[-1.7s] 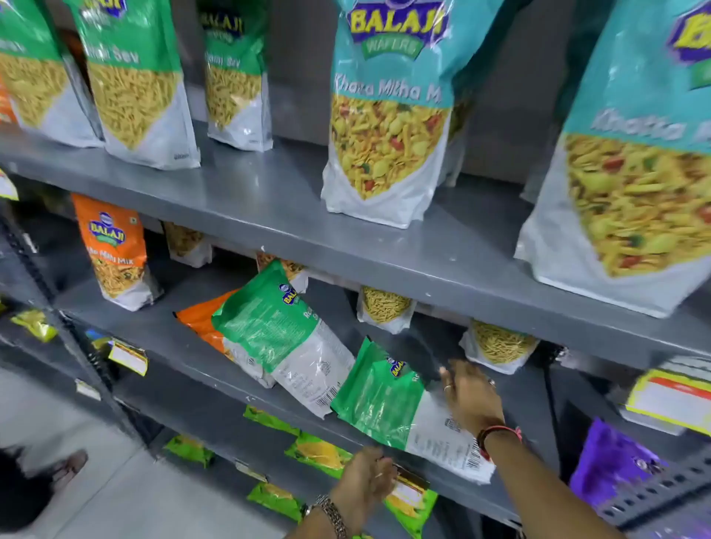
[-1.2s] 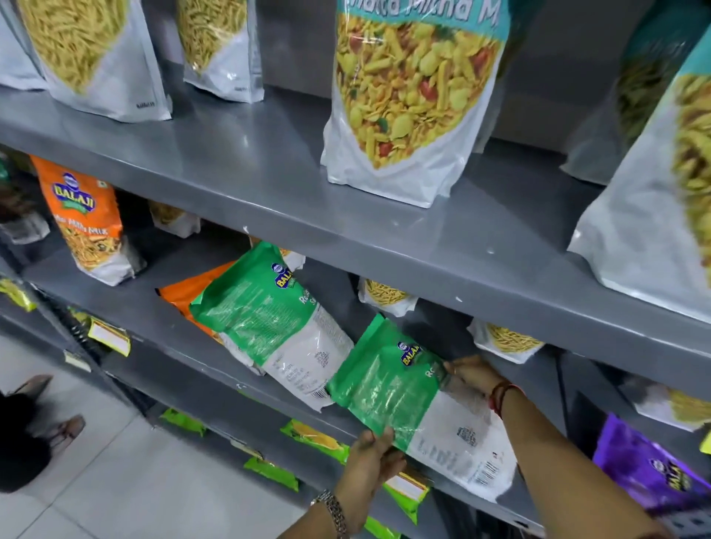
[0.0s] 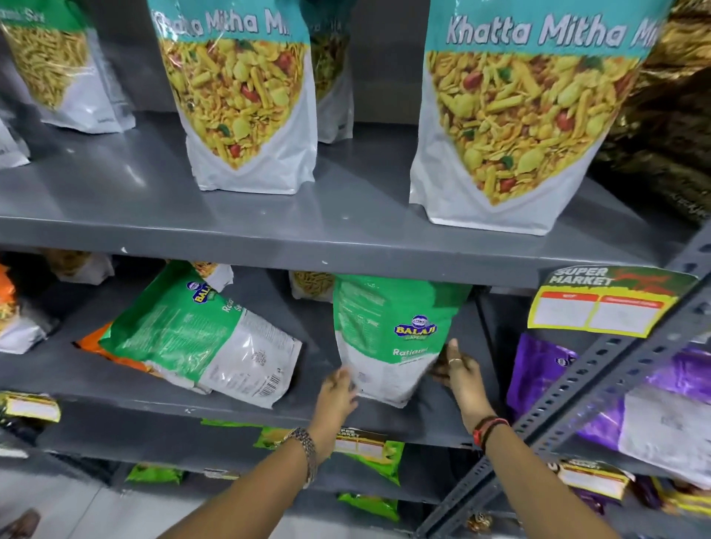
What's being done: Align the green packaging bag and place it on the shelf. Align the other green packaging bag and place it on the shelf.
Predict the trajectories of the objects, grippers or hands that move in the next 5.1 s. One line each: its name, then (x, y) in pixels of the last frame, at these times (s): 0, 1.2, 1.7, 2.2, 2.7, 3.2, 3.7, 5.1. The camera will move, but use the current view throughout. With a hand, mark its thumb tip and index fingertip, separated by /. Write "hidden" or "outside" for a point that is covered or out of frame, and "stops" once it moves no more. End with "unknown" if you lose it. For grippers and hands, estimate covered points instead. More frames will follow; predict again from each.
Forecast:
green Balaji Ratlami Sev bag: (394, 333) (412, 335) (431, 334) (437, 329) (446, 334) stops
green Balaji Ratlami Sev bag: (202, 337) (202, 337) (202, 337) (202, 337) (202, 337) (199, 336) (235, 332) (306, 333)
left hand: (349, 368)/(356, 373) (384, 350)/(381, 345) (386, 324)/(391, 331) (386, 317)/(393, 317) (272, 414)/(282, 415) (212, 372)/(211, 398) (211, 348)/(227, 342) (273, 325)/(291, 334)
right hand: (450, 343)/(431, 347) (472, 342)/(449, 336) (487, 343)/(484, 335) (488, 337)/(484, 329) (382, 387)/(374, 381) (262, 307)/(251, 324) (298, 331)/(293, 332) (320, 375)/(298, 383)

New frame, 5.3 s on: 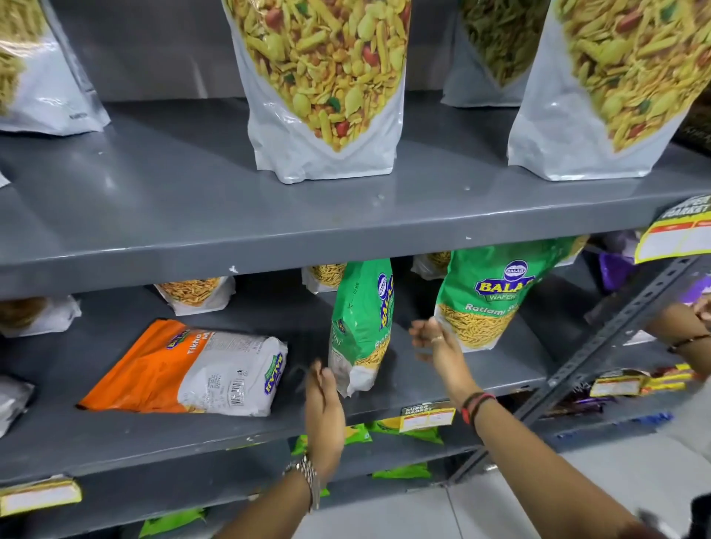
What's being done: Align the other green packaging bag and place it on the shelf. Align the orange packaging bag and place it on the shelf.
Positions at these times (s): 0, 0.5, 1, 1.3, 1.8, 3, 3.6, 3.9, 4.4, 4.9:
green Balaji Ratlami Sev bag: (362, 322) (363, 314) (375, 308) stops
orange Balaji Tikha Mitha Mix bag: (189, 372) (189, 372) (189, 372) (189, 372) (181, 374) (175, 345) (214, 348) (216, 346) (204, 334) (213, 328)
left hand: (327, 369)/(318, 357) (335, 349)/(343, 334) (315, 390)/(316, 380) (237, 436)/(248, 429) (158, 399)/(182, 415) (138, 398)/(152, 396) (187, 339)/(216, 347) (177, 404)/(181, 390) (148, 363)/(187, 351) (96, 400)/(121, 395)
right hand: (431, 318)/(409, 325) (427, 307)/(391, 305) (394, 370)/(383, 371) (318, 366)/(299, 358) (227, 324)/(243, 332) (258, 338)/(241, 348) (260, 362)/(230, 392) (292, 311)/(272, 317) (270, 316)/(241, 316) (235, 402)/(226, 403)

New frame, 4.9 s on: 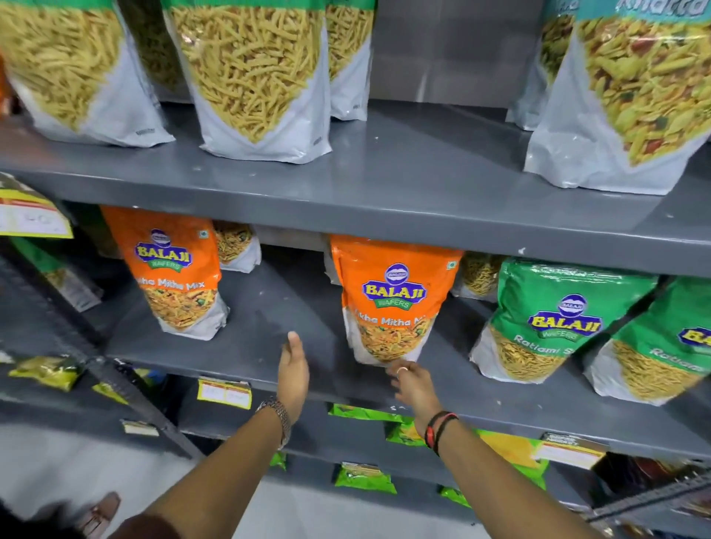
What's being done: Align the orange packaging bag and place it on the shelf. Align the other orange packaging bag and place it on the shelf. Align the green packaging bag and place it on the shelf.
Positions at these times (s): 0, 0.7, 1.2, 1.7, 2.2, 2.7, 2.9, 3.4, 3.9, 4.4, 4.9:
green Balaji Ratlami Sev bag: (552, 322) (552, 322) (552, 322) (552, 322) (552, 322) (552, 322) (552, 322) (552, 322) (552, 322) (547, 319) (520, 320)
orange Balaji Tikha Mitha Mix bag: (392, 300) (392, 300) (392, 300) (392, 300) (392, 301) (341, 294) (331, 290) (332, 288) (324, 291) stops
orange Balaji Tikha Mitha Mix bag: (172, 272) (189, 275) (192, 273) (177, 271) stops
left hand: (293, 332)/(298, 335) (166, 313)/(158, 295) (173, 309)/(168, 292) (202, 349)/(199, 339) (358, 349)/(350, 324) (315, 328)/(307, 317) (305, 324)/(297, 313) (307, 322)/(300, 312) (317, 363)/(310, 356) (514, 368)/(482, 334) (493, 362)/(462, 332)
right hand: (393, 371)/(385, 369) (189, 309)/(218, 290) (190, 303)/(217, 292) (330, 363)/(325, 356) (406, 337)/(422, 322) (355, 324)/(370, 313) (345, 321)/(361, 310) (346, 320)/(365, 307) (492, 387)/(493, 382) (557, 363)/(563, 342) (530, 359)/(532, 344)

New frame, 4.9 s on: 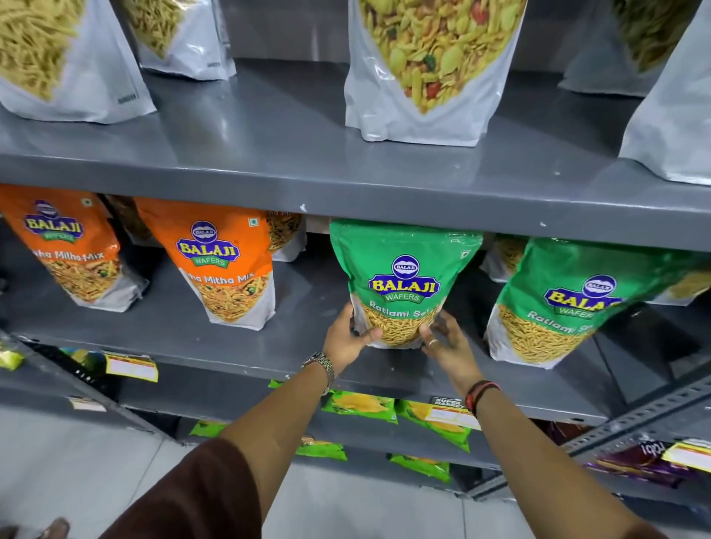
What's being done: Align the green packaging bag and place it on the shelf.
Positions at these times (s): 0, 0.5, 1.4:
green Balaji Ratlami Sev bag: (572, 302) (572, 302) (538, 298)
left hand: (385, 329)/(364, 301) (365, 339)/(359, 326) (533, 345)/(495, 323)
right hand: (420, 325)/(430, 311) (437, 338)/(446, 330) (590, 331)/(563, 334)

